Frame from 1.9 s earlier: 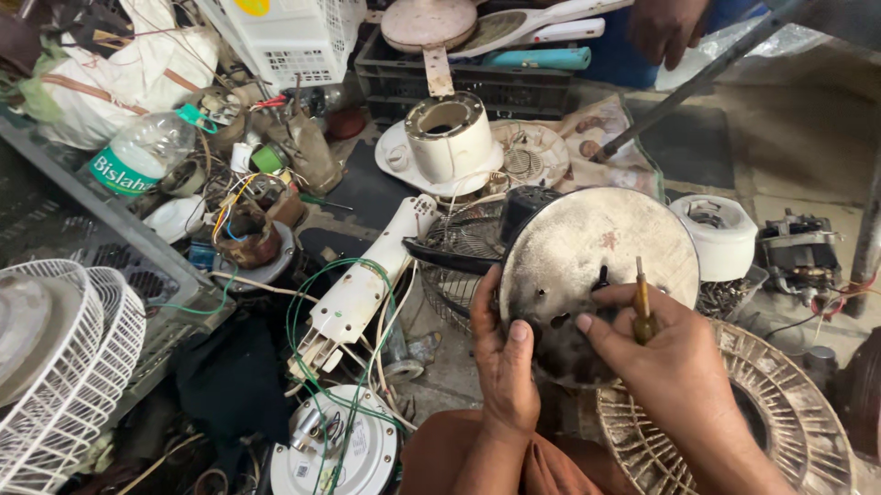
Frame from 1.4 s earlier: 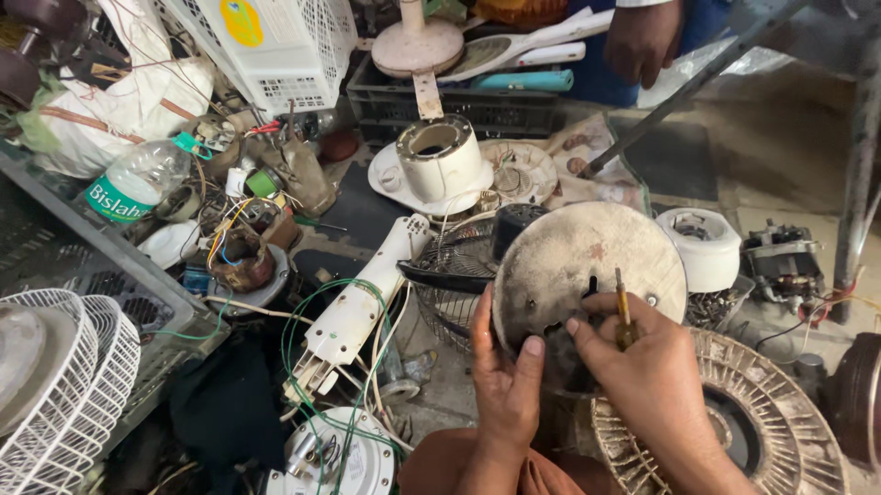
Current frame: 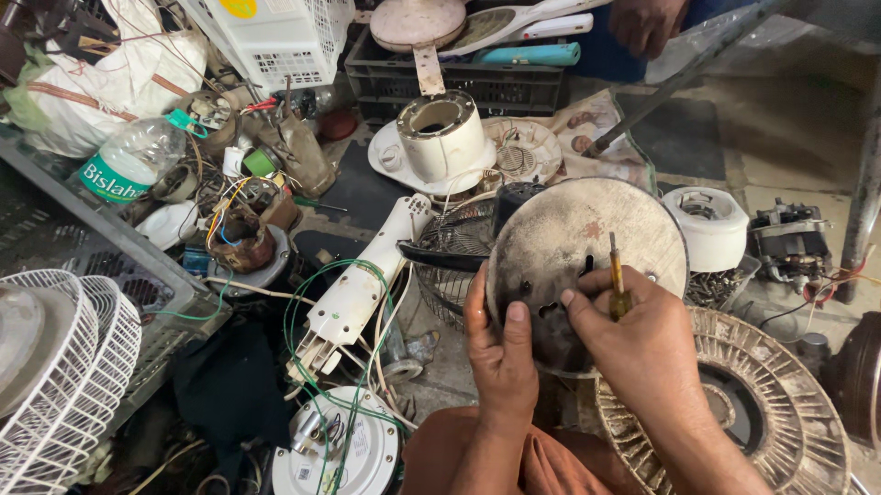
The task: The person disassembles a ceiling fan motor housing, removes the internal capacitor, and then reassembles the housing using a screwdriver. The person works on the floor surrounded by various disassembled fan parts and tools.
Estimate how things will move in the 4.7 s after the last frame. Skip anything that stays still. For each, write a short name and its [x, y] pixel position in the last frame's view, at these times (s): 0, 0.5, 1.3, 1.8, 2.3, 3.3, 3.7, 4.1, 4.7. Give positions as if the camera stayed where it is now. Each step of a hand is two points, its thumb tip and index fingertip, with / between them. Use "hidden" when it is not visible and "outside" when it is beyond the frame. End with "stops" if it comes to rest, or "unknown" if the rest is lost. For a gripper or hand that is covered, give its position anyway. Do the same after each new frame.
round metal base plate of black fan: [588, 268] [588, 271] [604, 290] [612, 292] [607, 288] [606, 273] [631, 286] [671, 308] [669, 314]
yellow-handled screwdriver: [617, 279] [618, 281] [829, 444] [773, 435] [714, 357] [577, 320] [619, 332] [660, 334] [670, 335]
black rubber rim ring: hidden hidden hidden hidden hidden [529, 248] [559, 264] [611, 286] [610, 296]
left hand: [515, 307]/[493, 267] [512, 307]/[494, 267] [543, 315]/[503, 273] [554, 316]/[517, 276] [544, 319]/[511, 277] [544, 314]/[510, 273] [579, 335]/[544, 285] [622, 351]/[594, 319] [628, 356]/[592, 324]
right hand: [569, 299]/[579, 298] [568, 299]/[579, 297] [782, 399]/[774, 378] [750, 394]/[722, 401] [633, 360]/[631, 349] [561, 308]/[559, 288] [594, 322]/[599, 308] [640, 350]/[650, 343] [638, 348]/[639, 358]

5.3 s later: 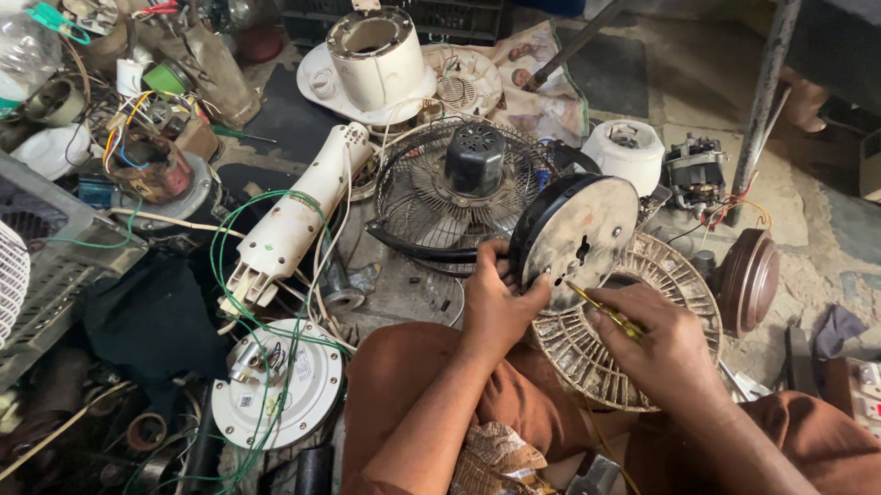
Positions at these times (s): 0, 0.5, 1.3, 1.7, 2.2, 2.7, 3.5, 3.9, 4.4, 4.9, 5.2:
round metal base plate of black fan: [578, 241] [578, 241] [580, 240] [581, 239] [581, 239] [587, 233] [579, 254] [582, 259] [566, 261] stops
yellow-handled screwdriver: [606, 311] [582, 293] [581, 291] [602, 297] [580, 285] [613, 283] [626, 171] [614, 164] [599, 166] [607, 173] [627, 170]
black rubber rim ring: [530, 224] [529, 224] [532, 223] [534, 224] [537, 222] [541, 214] [556, 201] [590, 192] [590, 189] [587, 201] [599, 204]
left hand: [544, 276]/[513, 248] [546, 278]/[513, 250] [547, 277]/[517, 250] [552, 273]/[520, 248] [554, 275]/[520, 247] [553, 263]/[514, 232] [569, 215]/[554, 198] [594, 205]/[581, 182] [586, 198]/[570, 183] [589, 192]/[565, 204] [601, 199]/[566, 193]
right hand: [594, 318]/[594, 291] [588, 301]/[582, 290] [581, 286]/[588, 295] [589, 277]/[584, 292] [592, 286]/[592, 294] [612, 268]/[607, 284] [606, 205]/[607, 191] [604, 207]/[588, 187] [593, 208]/[591, 187] [600, 220]/[591, 198] [602, 213]/[595, 188]

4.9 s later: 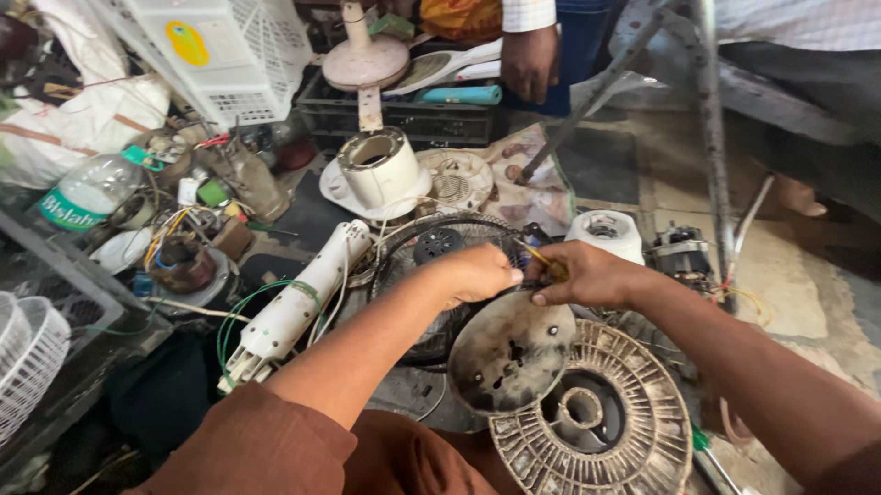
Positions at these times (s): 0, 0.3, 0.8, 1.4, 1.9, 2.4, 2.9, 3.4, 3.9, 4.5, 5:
yellow-handled screwdriver: [542, 260] [560, 257] [566, 266] [548, 259] [544, 252] [547, 289] [566, 280] [566, 279] [564, 312] [556, 339] [566, 351]
black rubber rim ring: [527, 285] [537, 288] [542, 288] [527, 280] [521, 273] [530, 286] [528, 290] [522, 293] [528, 294] [519, 303] [504, 329]
left hand: [528, 277]/[511, 287] [535, 284]/[507, 278] [522, 290]/[504, 288] [527, 270]/[520, 268] [529, 283]/[522, 271] [524, 292]/[528, 281] [532, 296]/[528, 287] [532, 301]/[502, 292] [521, 304]/[499, 296] [518, 311]/[487, 296] [472, 328]/[451, 318]
right hand: [537, 304]/[532, 282] [537, 298]/[535, 273] [534, 297]/[548, 263] [534, 294]/[544, 281] [529, 292]/[537, 271] [544, 294]/[550, 281] [543, 311]/[553, 297] [549, 308]/[555, 303] [565, 314]/[563, 300] [575, 340]/[565, 322] [551, 355]/[563, 343]

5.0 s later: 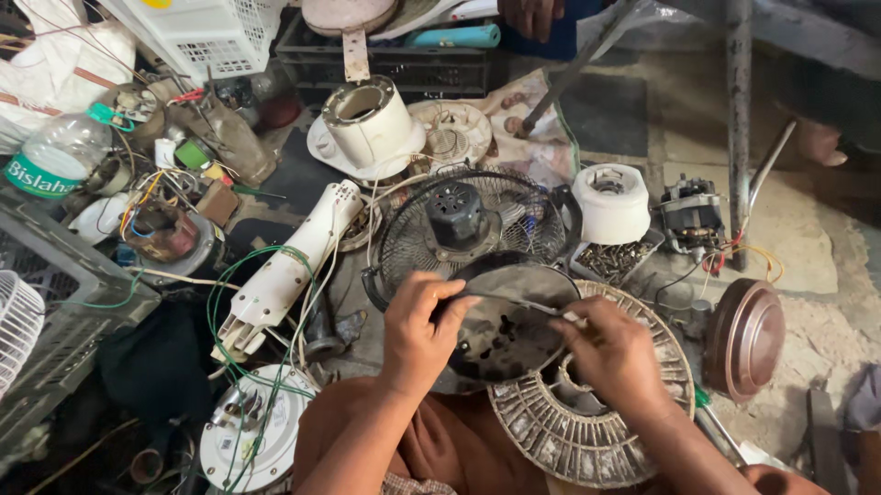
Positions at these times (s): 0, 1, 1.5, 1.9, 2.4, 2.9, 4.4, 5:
round metal base plate of black fan: [507, 325] [514, 324] [510, 331] [499, 326] [503, 306] [499, 318] stops
yellow-handled screwdriver: [573, 319] [607, 292] [576, 294] [534, 289] [593, 304] [609, 368] [558, 236] [550, 259]
black rubber rim ring: [509, 297] [520, 281] [519, 277] [481, 298] [499, 303] [521, 396] [502, 249] [502, 253]
left hand: [476, 296]/[454, 286] [480, 297]/[472, 269] [495, 291]/[490, 272] [461, 339]/[443, 316] [459, 373]/[450, 365] [468, 441]/[487, 417] [469, 276]/[466, 252] [472, 282]/[472, 260]
right hand: [557, 323]/[570, 310] [572, 288]/[584, 283] [549, 290]/[561, 275] [531, 294]/[533, 272] [569, 309]/[588, 295] [589, 371]/[597, 360] [533, 249]/[523, 231] [533, 262]/[528, 241]

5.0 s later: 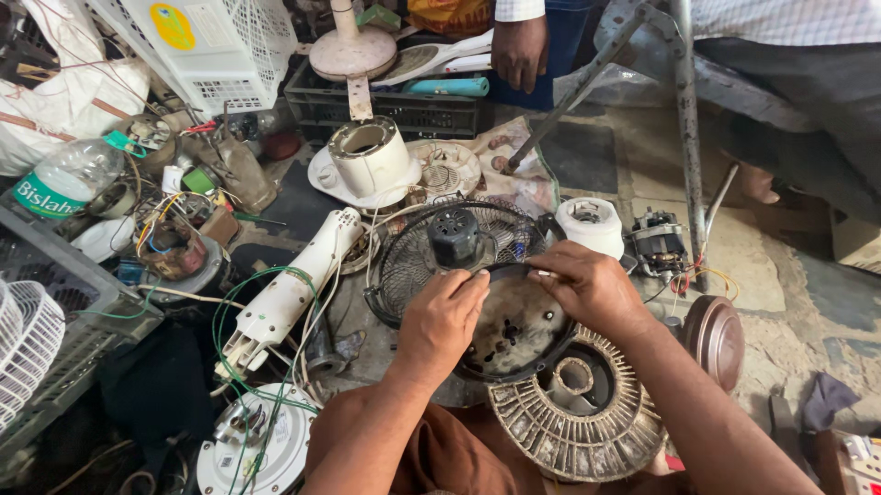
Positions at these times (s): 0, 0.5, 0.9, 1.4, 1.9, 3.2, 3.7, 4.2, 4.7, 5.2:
round metal base plate of black fan: [512, 323] [514, 323] [513, 322] [524, 322] [517, 317] [502, 322] [503, 325] [496, 325] stops
yellow-handled screwdriver: [551, 275] [576, 267] [600, 284] [596, 283] [592, 331] [565, 314] [540, 267] [543, 267] [511, 266] [479, 265]
black rubber rim ring: [509, 269] [516, 269] [527, 268] [558, 278] [559, 299] [503, 272] [488, 272] [476, 278] [453, 297] [455, 297]
left hand: [483, 294]/[484, 274] [486, 291]/[483, 274] [488, 287]/[488, 270] [531, 277]/[537, 261] [540, 285]/[557, 271] [469, 304]/[453, 281] [463, 306]/[453, 281] [448, 309]/[438, 294] [442, 325]/[434, 307] [451, 329]/[441, 312]
right hand: [536, 278]/[531, 259] [550, 281]/[537, 263] [570, 291]/[568, 283] [569, 292]/[565, 280] [565, 327]/[564, 318] [562, 316]/[561, 275] [525, 276]/[521, 260] [525, 278]/[516, 263] [480, 285]/[482, 269] [475, 291]/[469, 279]

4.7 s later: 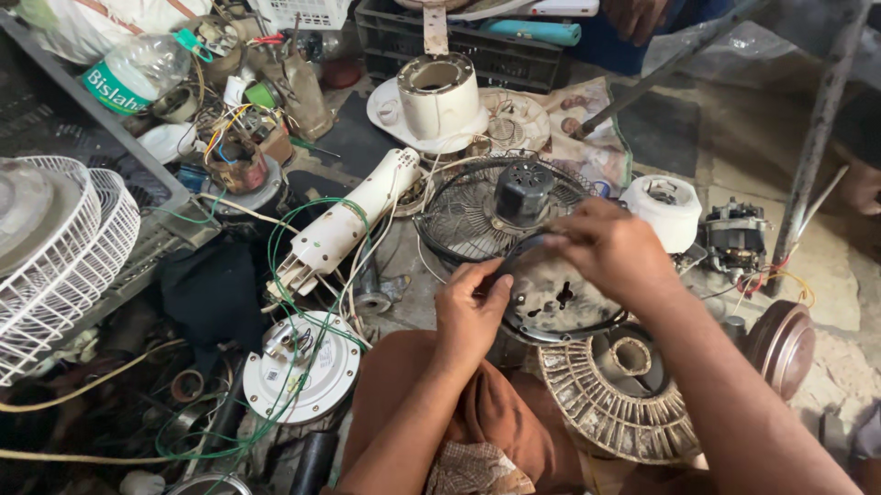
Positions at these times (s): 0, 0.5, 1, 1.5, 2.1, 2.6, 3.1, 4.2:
yellow-handled screwdriver: [591, 228] [558, 221] [561, 215] [562, 208] [560, 220] hidden hidden [576, 213]
black rubber rim ring: [523, 250] [521, 252] [525, 244] [530, 241] [531, 234] [533, 241] stops
left hand: [506, 277]/[500, 259] [510, 285]/[500, 267] [513, 267]/[510, 246] [524, 253]/[517, 245] [519, 247]/[515, 238] [523, 262]/[525, 236] [511, 253]/[517, 230] [533, 254]/[529, 235]
right hand: [556, 242]/[561, 226] [548, 248]/[543, 234] [547, 244]/[548, 232] [547, 243]/[556, 230] stops

